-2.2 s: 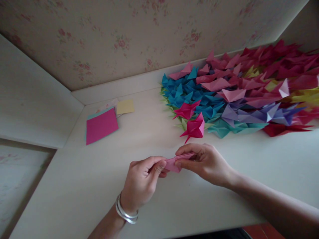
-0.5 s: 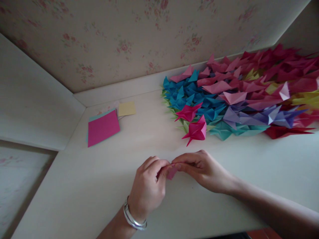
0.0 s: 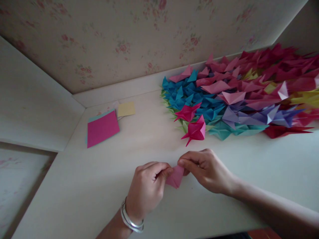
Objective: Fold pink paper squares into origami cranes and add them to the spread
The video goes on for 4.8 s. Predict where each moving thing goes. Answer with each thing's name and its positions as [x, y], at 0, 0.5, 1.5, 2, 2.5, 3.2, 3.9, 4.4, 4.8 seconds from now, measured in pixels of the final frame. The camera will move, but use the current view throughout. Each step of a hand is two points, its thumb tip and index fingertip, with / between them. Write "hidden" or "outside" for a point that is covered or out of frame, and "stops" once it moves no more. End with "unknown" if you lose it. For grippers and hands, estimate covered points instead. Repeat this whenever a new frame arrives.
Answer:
light pink partly folded origami paper: [175, 177] [168, 160] [171, 164] [176, 166] [179, 169] [183, 170] [183, 174] [183, 173] [179, 172]
left hand: [170, 168]/[172, 178] [166, 161]/[168, 161] [172, 166]/[174, 152] [177, 173]/[176, 157] [172, 165]/[177, 159] [173, 168]/[177, 167] [173, 164]/[175, 165] [173, 163]/[178, 163] [174, 162]/[179, 164]
right hand: [179, 161]/[180, 172] [179, 168]/[177, 169] [179, 167]/[172, 162] [182, 165]/[174, 158] [180, 168]/[173, 169] [187, 170]/[177, 169] [184, 167]/[181, 171] [190, 169]/[181, 169] [185, 168]/[176, 164]

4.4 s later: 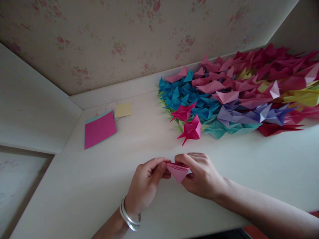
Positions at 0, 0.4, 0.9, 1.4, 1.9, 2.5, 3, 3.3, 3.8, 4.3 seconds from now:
light pink partly folded origami paper: [178, 172] [175, 171] [174, 168] [173, 176] [168, 171] [170, 163] [171, 162] [171, 163] [167, 163] [168, 163]
left hand: [169, 163]/[174, 163] [169, 162]/[174, 164] [168, 162]/[171, 162] [170, 163]/[172, 162] [166, 163]/[164, 159] [167, 162]/[164, 151] [167, 169]/[169, 160] [167, 169]/[170, 159] [158, 162]/[163, 158] [162, 161]/[165, 151]
right hand: [185, 169]/[177, 168] [181, 167]/[171, 164] [181, 168]/[169, 157] [178, 168]/[169, 165] [176, 159]/[169, 165] [172, 156]/[172, 160] [173, 155]/[169, 151] [176, 157]/[171, 157] [174, 162]/[172, 167] [173, 160]/[170, 160]

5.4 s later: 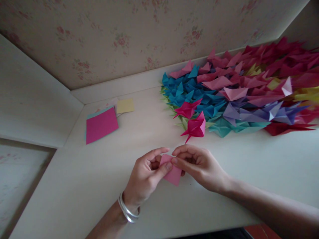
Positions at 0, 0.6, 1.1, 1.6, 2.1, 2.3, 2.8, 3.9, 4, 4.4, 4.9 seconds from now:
light pink partly folded origami paper: [171, 169] [169, 169] [171, 160] [175, 168] [176, 166] [175, 160] [172, 159] [175, 162] [174, 159] [177, 162] [174, 157]
left hand: [174, 164]/[171, 153] [162, 159]/[170, 154] [170, 165]/[172, 172] [167, 165]/[172, 161] [166, 167]/[167, 159] [168, 165]/[173, 160] [170, 163]/[178, 161] [170, 162]/[173, 161] [171, 163]/[175, 158] [173, 164]/[180, 161] [170, 159]/[177, 167]
right hand: [172, 159]/[173, 157] [180, 170]/[170, 164] [179, 160]/[179, 172] [184, 164]/[176, 163] [187, 174]/[179, 166] [180, 162]/[174, 163] [175, 161]/[171, 163] [170, 168]/[172, 169] [171, 164]/[174, 166] [172, 167]/[178, 183] [175, 156]/[176, 176]

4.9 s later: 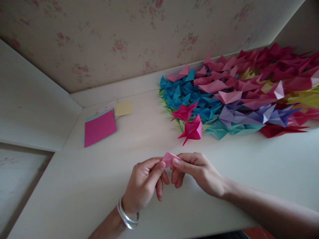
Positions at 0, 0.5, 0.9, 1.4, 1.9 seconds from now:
light pink partly folded origami paper: [170, 160] [170, 163] [173, 170] [168, 156] [165, 156]
left hand: [166, 162]/[173, 170] [168, 166]/[172, 173] [170, 168]/[173, 181] [162, 158]/[168, 167] [156, 157]/[160, 155]
right hand: [171, 159]/[173, 179] [171, 160]/[173, 173] [170, 160]/[171, 172] [175, 150]/[167, 155] [176, 157]/[169, 158]

